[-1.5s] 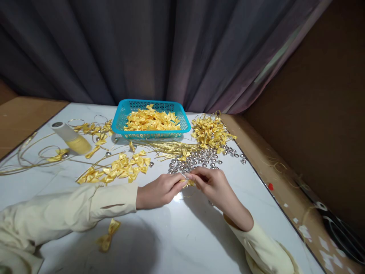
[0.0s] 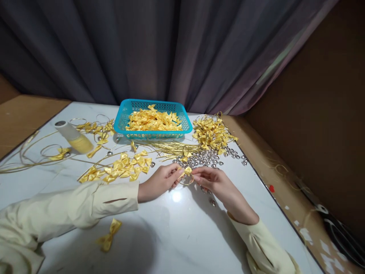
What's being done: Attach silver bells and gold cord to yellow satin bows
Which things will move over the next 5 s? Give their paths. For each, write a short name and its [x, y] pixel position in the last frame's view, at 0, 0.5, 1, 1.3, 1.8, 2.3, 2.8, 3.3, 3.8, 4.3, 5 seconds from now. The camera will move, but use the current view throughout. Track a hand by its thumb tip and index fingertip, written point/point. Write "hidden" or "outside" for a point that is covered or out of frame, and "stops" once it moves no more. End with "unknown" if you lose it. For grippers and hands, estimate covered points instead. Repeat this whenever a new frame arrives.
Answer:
right hand: [193, 176]/[190, 175] [190, 176]/[191, 179] [190, 175]/[193, 182] [191, 179]/[195, 184] [185, 188]/[191, 192] [198, 176]/[196, 176] [190, 179]/[188, 174] [182, 185]/[187, 189] [183, 182]/[188, 186] [186, 180]/[190, 179] [184, 181]/[185, 183]

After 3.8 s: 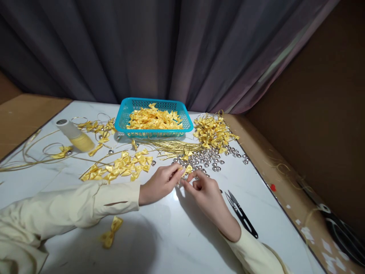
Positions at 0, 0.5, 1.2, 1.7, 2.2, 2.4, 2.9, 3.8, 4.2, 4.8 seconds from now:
yellow satin bow: [188, 169] [187, 169] [187, 168] [186, 167] [185, 167] [184, 164] [189, 175] [192, 183] [190, 185] [190, 180]
short gold cord: [184, 180] [185, 177] [184, 178] [186, 180] [186, 179] [184, 176] [187, 185] [188, 194] [188, 195] [186, 192]
left hand: [184, 170]/[179, 180] [183, 170]/[179, 180] [183, 170]/[180, 179] [182, 168]/[178, 178] [182, 167]/[178, 176] [181, 164]/[176, 175] [185, 174]/[180, 184] [186, 180]/[184, 189] [185, 180]/[183, 189] [186, 178]/[182, 187]
right hand: [183, 181]/[189, 185] [187, 178]/[191, 178] [185, 180]/[186, 182] [176, 192]/[185, 207] [187, 200]/[190, 216] [204, 199]/[199, 185] [200, 181]/[195, 170] [193, 182]/[193, 182] [193, 182]/[193, 181] [196, 184]/[191, 180]

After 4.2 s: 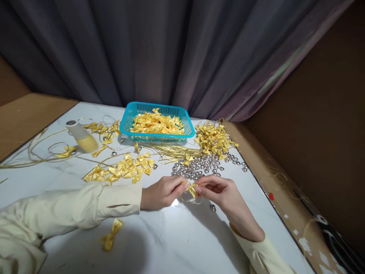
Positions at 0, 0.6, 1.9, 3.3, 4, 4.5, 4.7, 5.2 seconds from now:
yellow satin bow: [192, 190] [191, 185] [188, 177] [184, 167] [187, 171] [189, 176] stops
short gold cord: [189, 199] [187, 197] [189, 188] [183, 175] [186, 182] [188, 187] stops
left hand: [187, 185]/[184, 193] [187, 183]/[183, 192] [183, 176]/[181, 184] [180, 165]/[177, 176] [183, 169]/[180, 180] [185, 172]/[183, 183] [186, 172]/[183, 185] [190, 173]/[185, 185]
right hand: [194, 187]/[194, 186] [197, 189]/[192, 185] [199, 196]/[196, 199] [193, 196]/[188, 204] [201, 183]/[197, 181] [199, 186]/[193, 188] stops

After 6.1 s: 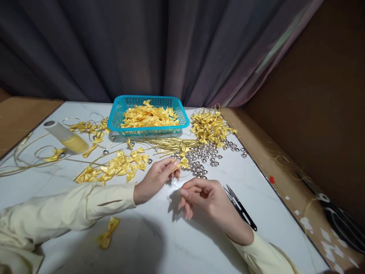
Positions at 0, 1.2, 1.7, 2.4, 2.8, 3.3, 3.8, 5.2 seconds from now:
yellow satin bow: [183, 164] [184, 166] [183, 163] [183, 162] [184, 165] [184, 169] [183, 173] [183, 173]
short gold cord: [182, 175] [184, 179] [184, 176] [183, 175] [183, 177] [173, 188] [191, 181] outside
left hand: [181, 162]/[179, 174] [178, 163]/[179, 176] [175, 162]/[177, 174] [176, 161]/[177, 173] [178, 163]/[182, 175] [180, 166]/[184, 174] [183, 198]/[179, 193] [141, 245]/outside
right hand: [178, 190]/[181, 199] [203, 186]/[201, 194] [214, 165]/[214, 172] [207, 185]/[208, 193] [205, 174]/[205, 181] [187, 181]/[189, 189] [197, 169]/[195, 173] outside/[159, 237]

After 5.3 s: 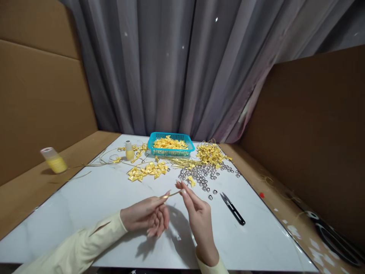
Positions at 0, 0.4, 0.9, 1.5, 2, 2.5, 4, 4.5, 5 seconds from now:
short gold cord: [173, 194] [172, 195] [171, 191] [173, 201] [173, 198] [172, 204] [173, 211] [172, 212] [171, 206]
left hand: [172, 192]/[167, 229] [167, 203]/[174, 188] [165, 184]/[173, 182] [165, 187]/[175, 187] [164, 202]/[176, 186] [167, 192]/[166, 192] [169, 209]/[170, 217] [170, 212]/[169, 219] [169, 205]/[167, 211]
right hand: [182, 191]/[178, 181] [182, 189]/[183, 180] [182, 192]/[179, 189] [181, 193]/[177, 191] [184, 191]/[182, 188] [176, 200]/[172, 198] [177, 205]/[180, 199] [176, 205]/[178, 199] [174, 209]/[171, 203]

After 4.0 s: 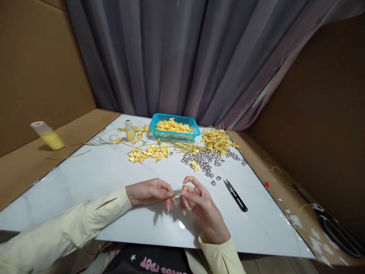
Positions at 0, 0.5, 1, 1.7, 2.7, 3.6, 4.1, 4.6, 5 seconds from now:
short gold cord: [177, 196] [176, 197] [176, 191] [174, 191] [174, 193] [173, 198] [173, 206] [172, 204] [171, 201]
left hand: [173, 194]/[173, 201] [174, 197]/[173, 203] [173, 190]/[170, 195] [174, 189]/[171, 197] [173, 190]/[175, 198] [173, 201]/[171, 206] [174, 210]/[169, 216] [174, 208]/[169, 213] [175, 199]/[170, 209]
right hand: [183, 190]/[185, 184] [181, 191]/[182, 184] [178, 193]/[176, 188] [181, 194]/[171, 186] [180, 195]/[172, 186] [172, 202]/[172, 196] [171, 209]/[172, 211] [174, 204]/[172, 209] [175, 200]/[173, 205]

